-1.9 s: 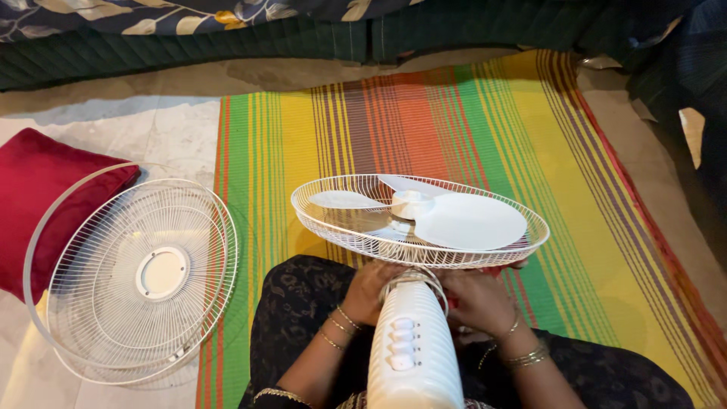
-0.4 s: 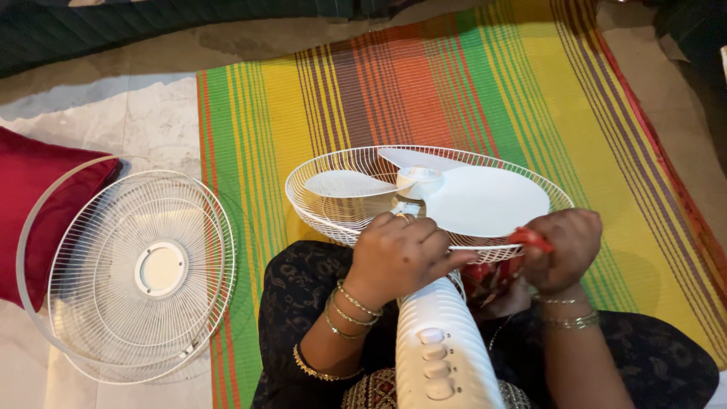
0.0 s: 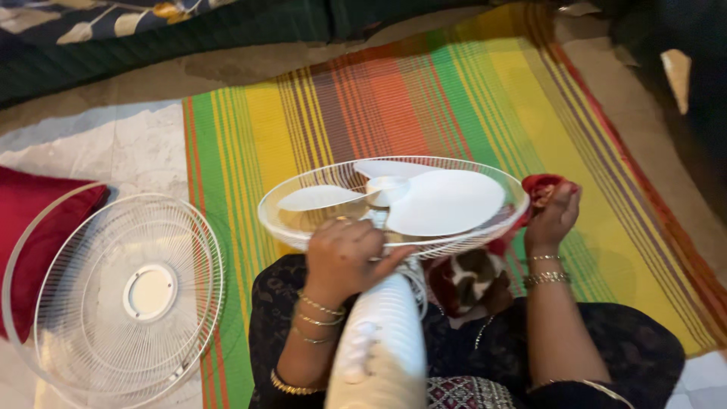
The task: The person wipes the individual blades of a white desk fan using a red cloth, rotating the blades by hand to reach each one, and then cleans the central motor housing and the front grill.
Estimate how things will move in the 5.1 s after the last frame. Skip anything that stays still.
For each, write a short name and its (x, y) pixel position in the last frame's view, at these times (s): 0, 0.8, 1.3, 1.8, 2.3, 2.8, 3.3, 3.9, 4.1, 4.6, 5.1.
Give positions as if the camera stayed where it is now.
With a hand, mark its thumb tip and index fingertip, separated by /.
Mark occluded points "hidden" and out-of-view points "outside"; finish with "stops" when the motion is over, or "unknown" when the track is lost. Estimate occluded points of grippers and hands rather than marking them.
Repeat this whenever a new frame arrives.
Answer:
white desk fan: (389, 259) (351, 252) (351, 257) (347, 263) (363, 264) (362, 276) (366, 266) (370, 261) (371, 262) (374, 257) (382, 249)
red patterned cloth: (483, 270) (477, 230) (478, 236) (484, 244) (495, 240) (486, 264) (483, 261) (470, 271) (469, 275) (478, 269) (484, 267)
left hand: (411, 250)/(371, 254) (330, 238)/(302, 247) (336, 240)/(309, 249) (343, 240)/(314, 250) (375, 231)/(345, 239) (371, 268)/(337, 267) (369, 257)/(336, 253) (375, 237)/(343, 230) (379, 234)/(346, 227) (384, 224)/(359, 218) (411, 204)/(378, 206)
right hand: (574, 186)/(553, 184) (543, 167)/(524, 177) (534, 171)/(521, 182) (542, 173)/(535, 176) (540, 183)/(568, 177) (537, 186)/(551, 178) (510, 193)/(513, 190) (488, 265)/(490, 237) (488, 262)/(484, 242) (487, 251)/(484, 227) (495, 250)/(493, 220)

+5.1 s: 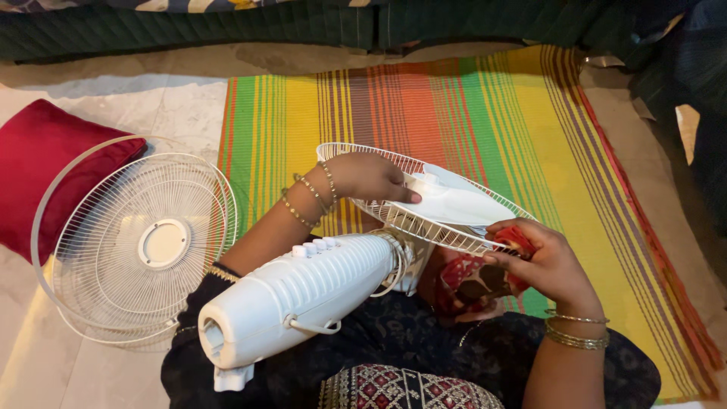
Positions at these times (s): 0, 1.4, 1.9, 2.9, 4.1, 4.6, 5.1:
white desk fan: (384, 241) (394, 240) (399, 239) (410, 253) (419, 266) (421, 272) (426, 279)
red patterned cloth: (477, 275) (475, 278) (536, 245) (523, 265) (529, 257) (521, 258) (523, 264)
left hand: (419, 202)/(387, 201) (475, 207)/(473, 204) (484, 210)/(483, 205) (491, 230)/(478, 226) (490, 238)/(486, 236) (498, 243)/(488, 237) (502, 250)/(498, 244)
right hand: (489, 260)/(492, 232) (507, 236)/(505, 247) (573, 225)/(597, 195) (527, 246)/(526, 228) (532, 251)/(533, 234) (517, 253)/(525, 238) (519, 259)/(520, 233)

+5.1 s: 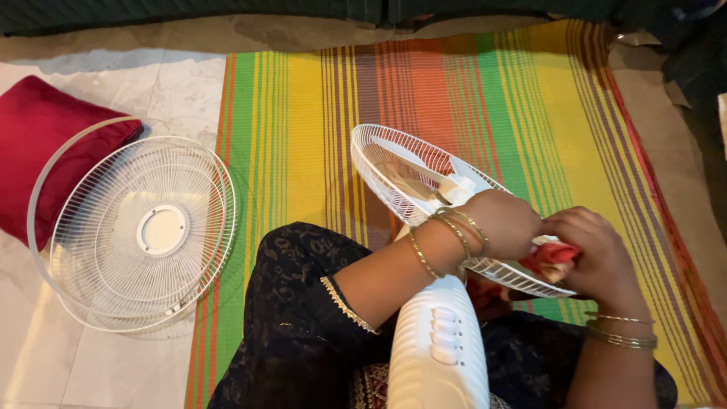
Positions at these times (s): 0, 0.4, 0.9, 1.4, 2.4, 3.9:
white desk fan: (441, 276) (455, 274) (453, 268) (456, 264) (438, 247) (453, 165)
red patterned cloth: (545, 264) (575, 269) (568, 281) (576, 282) (559, 222) (594, 211)
left hand: (523, 249)/(518, 241) (560, 276)/(543, 262) (441, 200)/(437, 190) (452, 299)/(429, 247) (429, 252)/(436, 234) (432, 214)/(406, 159)
right hand: (541, 259)/(543, 232) (552, 278)/(555, 228) (550, 283)/(540, 249) (564, 294)/(558, 255) (551, 218)/(548, 221) (610, 196)/(565, 189)

